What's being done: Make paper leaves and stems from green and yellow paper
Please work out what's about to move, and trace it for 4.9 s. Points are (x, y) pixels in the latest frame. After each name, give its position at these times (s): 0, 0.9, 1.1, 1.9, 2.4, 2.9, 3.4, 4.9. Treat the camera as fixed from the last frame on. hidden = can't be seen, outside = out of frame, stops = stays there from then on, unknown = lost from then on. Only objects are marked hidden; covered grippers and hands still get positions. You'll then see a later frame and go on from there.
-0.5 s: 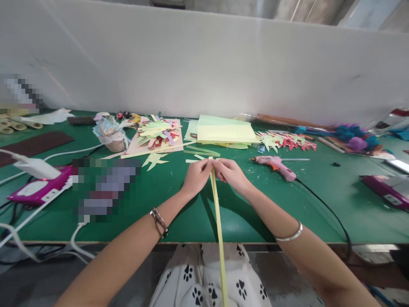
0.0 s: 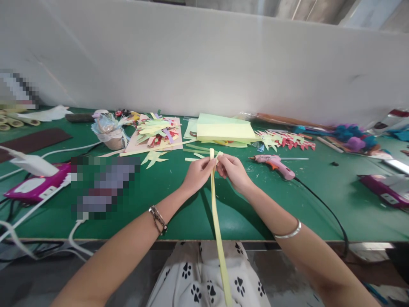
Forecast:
long yellow paper strips: (216, 220) (210, 210) (216, 204) (204, 197) (205, 196) (204, 191) (206, 189) (209, 182)

